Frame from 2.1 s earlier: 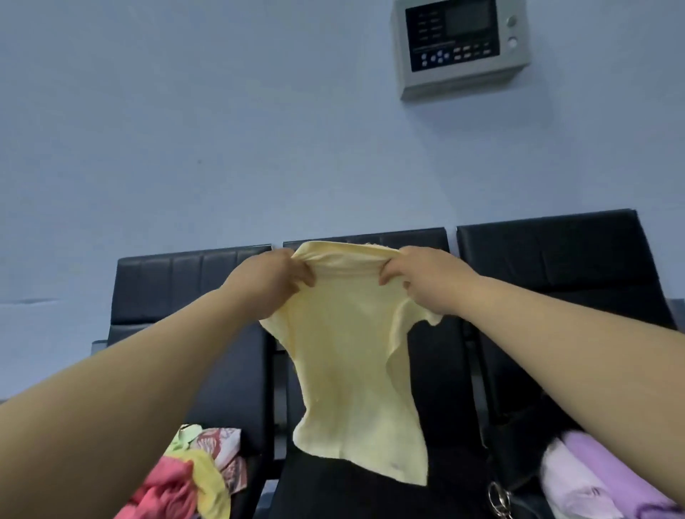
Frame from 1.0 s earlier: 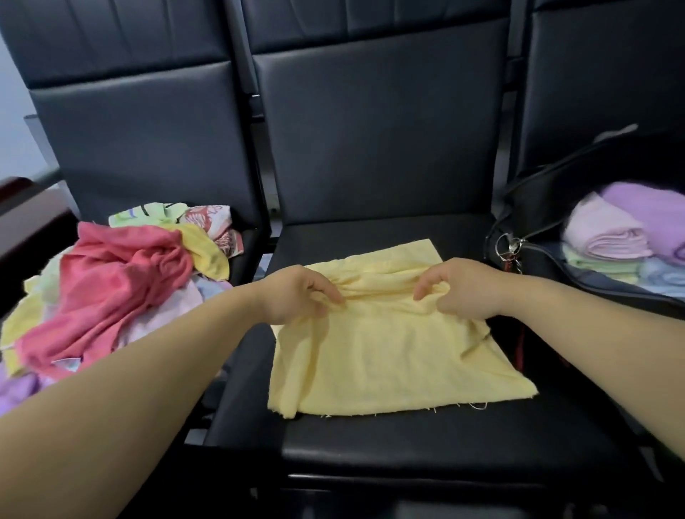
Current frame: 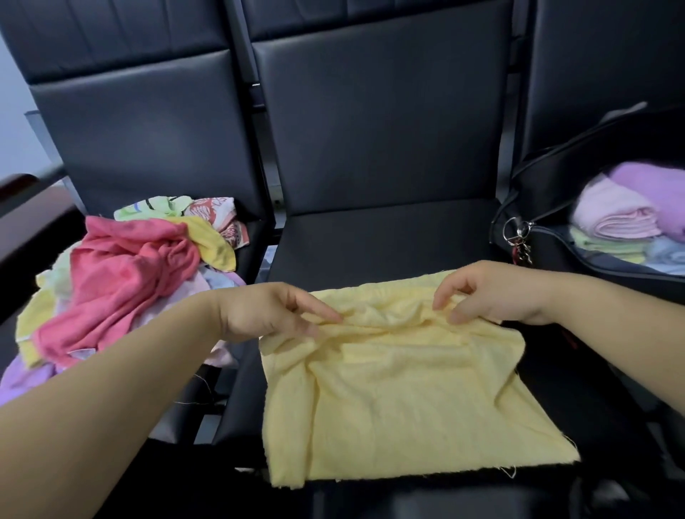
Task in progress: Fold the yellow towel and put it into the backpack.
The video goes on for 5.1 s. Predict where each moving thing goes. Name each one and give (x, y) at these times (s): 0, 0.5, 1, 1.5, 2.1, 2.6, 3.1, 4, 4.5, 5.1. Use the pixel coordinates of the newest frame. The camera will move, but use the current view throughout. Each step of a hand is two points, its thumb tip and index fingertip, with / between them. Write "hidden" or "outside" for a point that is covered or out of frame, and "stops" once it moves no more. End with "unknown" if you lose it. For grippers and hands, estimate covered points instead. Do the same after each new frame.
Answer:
pale yellow towel: (401, 385) (401, 385) (402, 386) (402, 389) (404, 385) (390, 353) (386, 353) (384, 308) (386, 328) (374, 330)
left hand: (310, 335)/(338, 325) (294, 294)/(301, 295) (282, 297)/(287, 295) (271, 299)/(276, 293) (265, 308)/(265, 307) (237, 258)/(250, 257) (239, 257)/(252, 254) (253, 312)/(267, 310) (267, 323)/(278, 319) (277, 279)/(271, 283)
right hand: (446, 322)/(433, 311) (427, 290)/(429, 287) (447, 275)/(433, 271) (447, 279)/(433, 267) (453, 277)/(435, 278) (454, 228)/(459, 222) (448, 235)/(446, 225) (503, 294)/(486, 284) (477, 309)/(462, 300) (407, 292)/(411, 275)

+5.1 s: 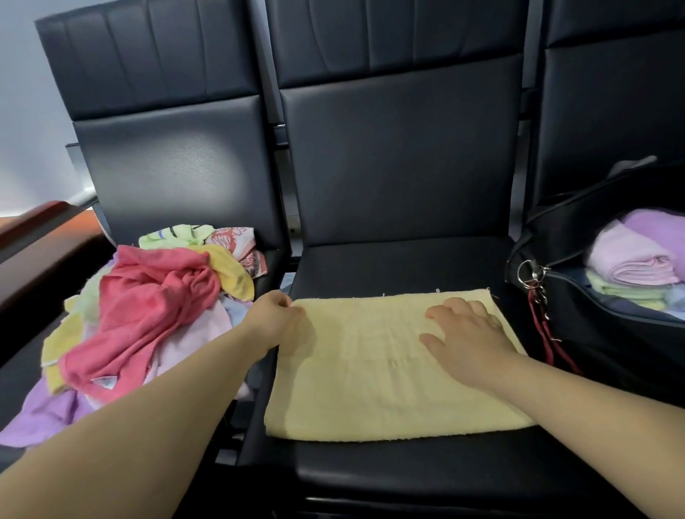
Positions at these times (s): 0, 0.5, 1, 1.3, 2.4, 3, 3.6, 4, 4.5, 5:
pale yellow towel: (391, 366) (390, 364) (392, 365) (394, 364) (400, 369) (399, 334) (405, 339) (415, 339) (417, 328) (445, 393)
left hand: (296, 310)/(290, 314) (286, 301)/(283, 284) (290, 314)/(294, 297) (286, 311)/(294, 296) (299, 361)/(309, 354) (292, 283)/(302, 280) (392, 350)/(384, 342) (392, 353)/(389, 330) (421, 390)/(436, 389) (380, 364)/(380, 361)
right hand: (424, 329)/(428, 311) (425, 329)/(427, 311) (425, 330)/(427, 312) (425, 329)/(427, 311) (485, 364)/(461, 348) (478, 269)/(471, 263) (470, 336)/(457, 326) (467, 391)/(454, 383) (483, 410)/(462, 378) (502, 392)/(489, 371)

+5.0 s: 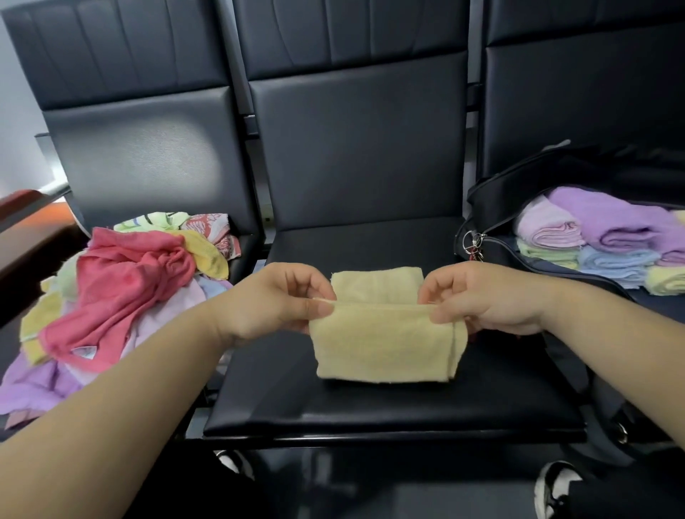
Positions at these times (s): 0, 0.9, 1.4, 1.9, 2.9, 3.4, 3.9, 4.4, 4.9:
pale yellow towel: (385, 332) (381, 316) (390, 332) (392, 319) (406, 341) (469, 274) outside (656, 209) (644, 213)
left hand: (331, 312)/(331, 308) (357, 341)/(366, 319) (351, 340)/(360, 313) (352, 298)/(357, 293) (369, 323)/(379, 305) (425, 249)/(445, 223) (584, 176)/(602, 159) (585, 159)/(600, 166) (595, 142)/(620, 138)
right hand: (431, 329)/(422, 313) (398, 364)/(385, 333) (407, 317)/(394, 307) (422, 311)/(415, 297) (402, 339)/(386, 323) (472, 272)/(466, 253) outside (666, 219)/(655, 186) (654, 210)/(649, 188)

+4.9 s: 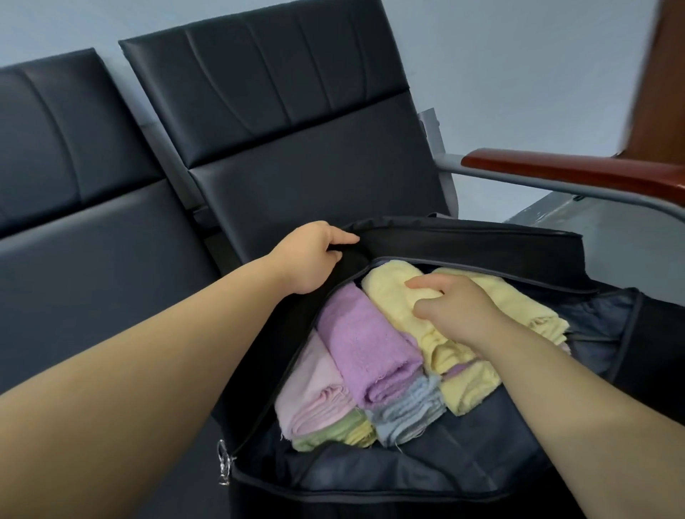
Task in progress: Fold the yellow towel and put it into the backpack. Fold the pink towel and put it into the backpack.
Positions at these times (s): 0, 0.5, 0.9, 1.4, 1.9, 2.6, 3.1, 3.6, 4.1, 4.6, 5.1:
left hand: (333, 248)/(356, 235) (208, 394)/(213, 339) outside unknown
right hand: (418, 306)/(404, 281) (294, 369)/(291, 332) outside outside outside outside outside outside outside outside outside

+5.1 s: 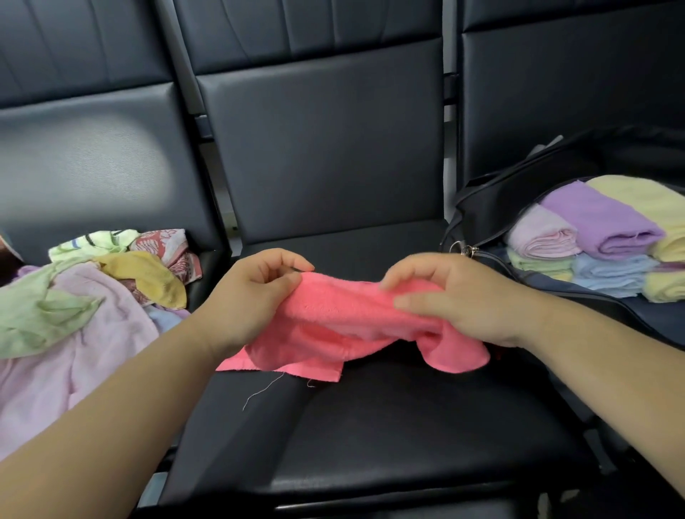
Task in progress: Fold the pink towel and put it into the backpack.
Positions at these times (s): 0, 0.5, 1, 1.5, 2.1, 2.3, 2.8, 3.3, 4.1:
coral pink towel: (348, 321) (345, 326) (350, 320) (353, 310) (349, 310) (353, 315) (350, 330) (346, 341) (294, 363)
left hand: (296, 275)/(312, 273) (319, 291)/(325, 284) (302, 269)/(320, 278) (309, 265)/(320, 274) (302, 268)/(314, 277) (325, 279)/(330, 284) (300, 296)/(307, 296) (285, 349)/(314, 332) (111, 242)/(173, 215)
right hand: (396, 305)/(381, 297) (387, 334)/(380, 323) (388, 348)/(381, 342) (385, 321)/(378, 313) (383, 335)/(377, 332) (395, 319)/(382, 329) (384, 350)/(386, 331) (418, 313)/(419, 286) (451, 213)/(377, 188)

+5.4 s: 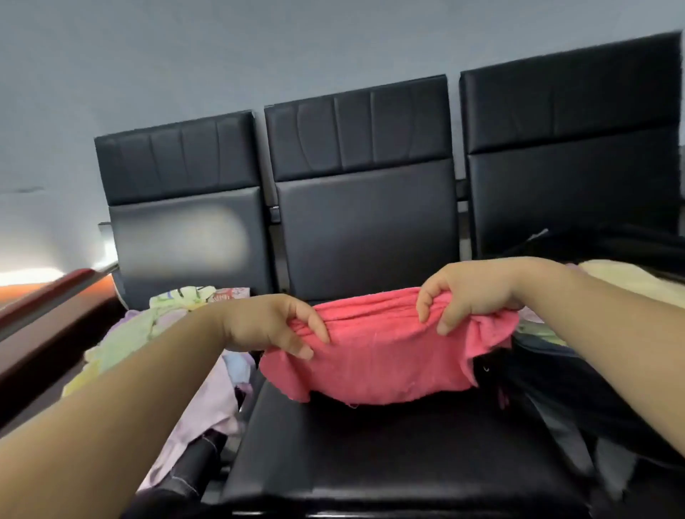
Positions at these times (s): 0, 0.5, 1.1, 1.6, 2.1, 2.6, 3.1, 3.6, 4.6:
coral pink towel: (380, 351) (384, 393) (371, 446) (373, 451) (374, 451) (374, 452) (374, 447) (375, 443) (374, 436)
left hand: (307, 360)/(323, 345) (335, 378)/(350, 367) (313, 426)/(328, 415) (304, 376)/(313, 369) (304, 373)/(292, 385) (307, 394)/(312, 378) (301, 370)/(299, 366) (285, 360)/(285, 359) (277, 342)/(276, 341)
right hand: (442, 336)/(425, 324) (427, 373)/(412, 370) (418, 428)/(406, 421) (415, 380)/(397, 371) (403, 362)/(402, 364) (409, 366)/(403, 363) (409, 362)/(405, 354) (427, 347)/(412, 342) (436, 348)/(418, 339)

